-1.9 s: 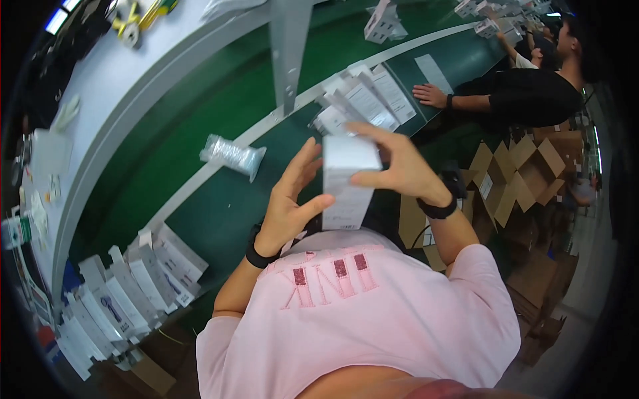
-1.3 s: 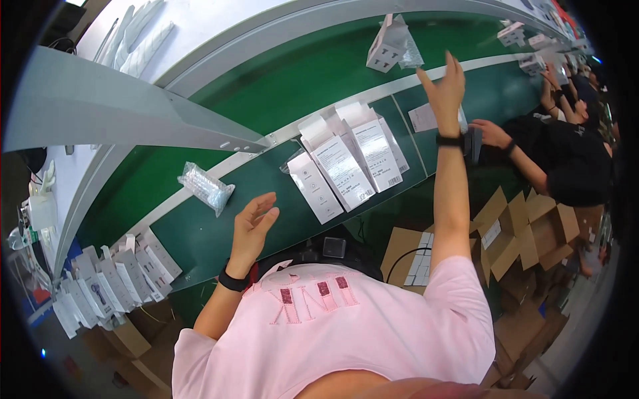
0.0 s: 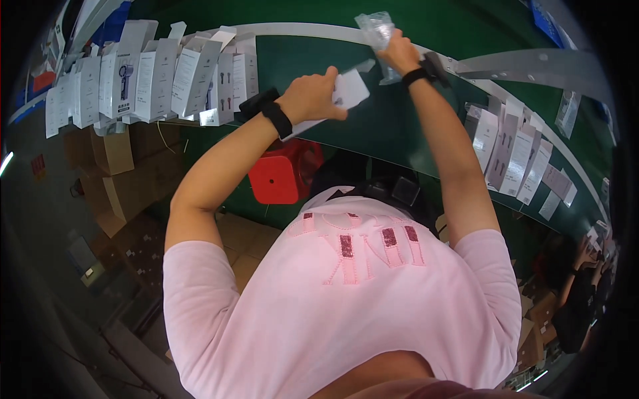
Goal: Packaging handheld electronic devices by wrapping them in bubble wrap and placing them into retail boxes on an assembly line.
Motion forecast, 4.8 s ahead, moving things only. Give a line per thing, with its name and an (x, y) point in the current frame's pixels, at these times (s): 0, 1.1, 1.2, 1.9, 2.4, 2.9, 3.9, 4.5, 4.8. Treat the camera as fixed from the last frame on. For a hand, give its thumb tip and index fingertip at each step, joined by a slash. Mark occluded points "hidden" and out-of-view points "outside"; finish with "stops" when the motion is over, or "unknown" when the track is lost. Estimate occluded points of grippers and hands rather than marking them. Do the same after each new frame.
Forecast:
white retail box: (327, 103) (346, 128) (346, 128) (346, 128) (346, 128) (373, 149) (307, 136) (333, 190) (336, 208)
bubble-wrapped handheld fan: (380, 42) (440, 133) (432, 150) (359, 185) (427, 190) (406, 81) (325, 101) (343, 117) (354, 129)
left hand: (331, 112)/(326, 82) (377, 153)/(362, 85) (396, 182)/(399, 107) (324, 230)/(395, 171) (384, 181)/(389, 144) (359, 105)/(369, 115) (299, 90)/(320, 94) (329, 100)/(385, 124) (365, 132)/(402, 140)
right hand: (376, 49)/(396, 34) (418, 148)/(466, 119) (400, 156)/(460, 126) (367, 224)/(309, 227) (458, 158)/(460, 134) (465, 61)/(460, 55) (402, 84)/(409, 68) (361, 139)/(367, 129) (352, 219)/(347, 196)

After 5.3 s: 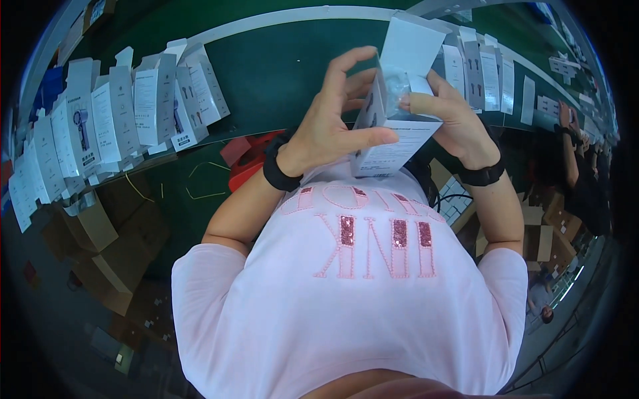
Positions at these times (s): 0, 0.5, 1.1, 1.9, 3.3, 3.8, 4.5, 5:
white retail box: (396, 128) (422, 124) (433, 135) (558, 131) (543, 105) stops
bubble-wrapped handheld fan: (401, 92) (423, 104) hidden hidden hidden hidden hidden hidden
bubble-wrapped handheld fan: hidden hidden hidden (549, 58) (427, 38) (415, 104) (434, 96) (386, 128)
left hand: (393, 143)/(368, 55) (406, 136)/(402, 66) (426, 130)/(422, 83) (540, 146)/(533, 107) (436, 65)/(419, 25) (411, 126)/(419, 65) (392, 74)/(466, 70) (384, 114)/(384, 109)
right hand: (410, 95)/(392, 69) (441, 74)/(430, 65) (450, 128)/(439, 102) (556, 134)/(572, 122) (497, 89)/(525, 51) (457, 106)/(473, 74) (482, 80)/(510, 57) (387, 106)/(384, 93)

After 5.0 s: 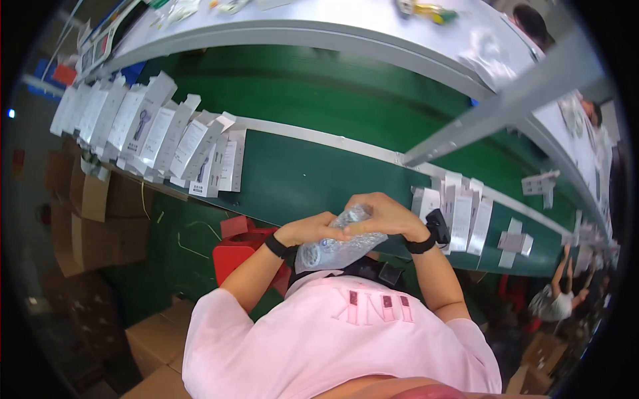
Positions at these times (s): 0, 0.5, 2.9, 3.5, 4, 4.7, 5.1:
bubble-wrapped handheld fan: (339, 242) (361, 55) hidden hidden hidden hidden hidden
white retail box: (538, 185) (538, 185) (538, 185) (514, 169) (498, 238) (354, 219) (340, 219)
small clear accessory bag: hidden hidden (515, 157) (515, 157) (446, 169) (402, 178) (402, 178)
left hand: (345, 233)/(351, 232) (314, 232)/(304, 213) (322, 232)/(328, 225) (420, 256)/(417, 241) (481, 243)/(507, 196) (364, 194)/(369, 204) (339, 206)/(333, 200)
right hand: (346, 227)/(352, 217) (370, 61)/(365, 67) unknown

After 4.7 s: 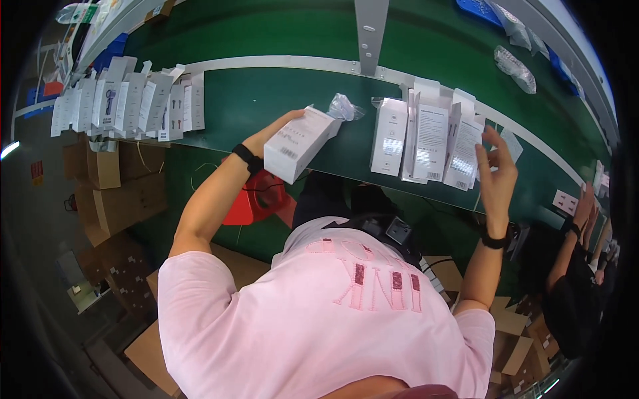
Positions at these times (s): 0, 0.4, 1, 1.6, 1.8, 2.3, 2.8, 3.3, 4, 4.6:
white retail box: (299, 144) (298, 146) (308, 137) (308, 137) (308, 137) (322, 164) (276, 189) (232, 170) (246, 191) (264, 195)
small clear accessory bag: (344, 107) (344, 107) (344, 107) (344, 107) (344, 107) (344, 107) (344, 107) (355, 89) (262, 155) hidden
bubble-wrapped handheld fan: (515, 70) (515, 70) (501, 102) (381, 224) (334, 209) (352, 85) (262, 138) (214, 134) hidden hidden
left hand: (301, 115)/(315, 126) (290, 132)/(290, 126) (431, 196)/(423, 131) (365, 251)/(404, 188) (331, 206)/(364, 180) (320, 122)/(334, 123) (279, 127)/(307, 135) (217, 129)/(245, 124) (232, 134)/(274, 135) (260, 197)/(272, 152)
right hand: (482, 144)/(490, 124) (512, 87)/(535, 76) (492, 119)/(497, 103) (441, 245)/(442, 97) (415, 182)/(385, 130) (414, 49)/(397, 48) (280, 107)/(289, 108) (357, 82)/(362, 79) (258, 160)/(259, 154) (272, 166)/(300, 120)

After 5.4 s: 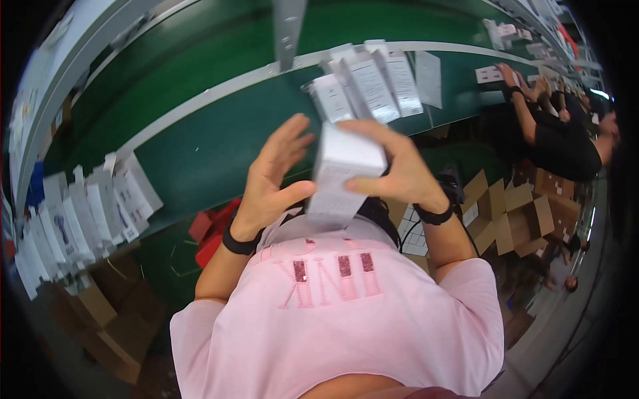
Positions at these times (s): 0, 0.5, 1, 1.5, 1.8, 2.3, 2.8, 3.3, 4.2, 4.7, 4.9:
white retail box: (344, 175) (460, 73) hidden hidden hidden hidden hidden hidden hidden hidden hidden
red plastic stool: (218, 234) (218, 234) (218, 234) (222, 252) (227, 247) (232, 247) (265, 238) (256, 226) (286, 176) stops
left hand: (316, 188)/(308, 133) (318, 183)/(312, 172) (267, 241)/(265, 243) (247, 221)/(229, 221) (236, 221)/(223, 217) (250, 249)/(233, 231) (259, 229)/(249, 209) (255, 183)/(252, 164) (236, 200)/(233, 189) (248, 223)/(257, 214) (219, 160)/(219, 154)
right hand: (363, 176)/(361, 114) (457, 71)/(479, 70) (405, 59)/(421, 26) (262, 165)/(237, 144) (264, 162)/(246, 138) (259, 173)/(242, 149) (255, 177)/(240, 152) (255, 183)/(241, 158) (258, 182)/(248, 159) (399, 285)/(414, 269) (409, 284)/(423, 273)

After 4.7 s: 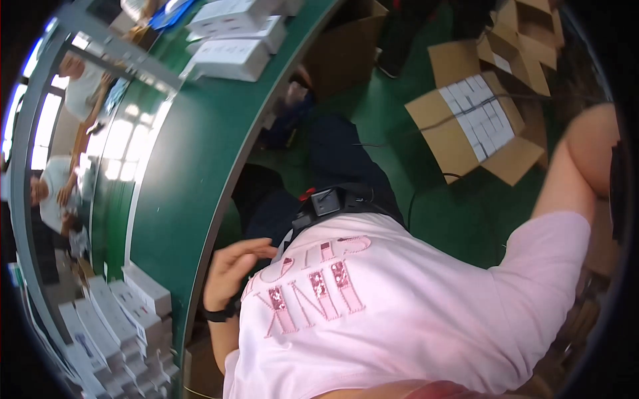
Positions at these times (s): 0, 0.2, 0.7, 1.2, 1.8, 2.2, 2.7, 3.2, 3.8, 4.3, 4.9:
bubble-wrapped handheld fan: hidden hidden hidden (69, 219) (69, 219) (98, 214) (57, 174) (219, 53) (207, 81) (168, 125) (172, 106)
white retail box: (230, 60) (230, 60) (230, 60) (230, 60) (230, 60) (230, 60) (230, 60) (230, 60) (192, 99) (150, 185) (165, 213)
small clear accessory bag: hidden hidden hidden hidden hidden hidden hidden hidden (168, 54) (178, 151) (184, 146)
left hand: (242, 260)/(254, 243) (230, 234)/(228, 229) (239, 200)/(234, 198) (240, 223)/(232, 222) (120, 227)/(106, 258) (151, 229)/(136, 209) (154, 224)/(180, 160) (201, 74)/(203, 75) (189, 80)/(159, 88) (174, 187)/(151, 151) (169, 177)/(155, 171)
right hand: (521, 103)/(500, 55) (532, 104)/(521, 67) (490, 52)/(478, 29) (432, 18)/outside outside (143, 152)/(123, 84) (158, 148)/(129, 155) (262, 27)/(251, 34) (245, 74)/(235, 69) (182, 139)/(174, 135) (180, 107)/(171, 104)

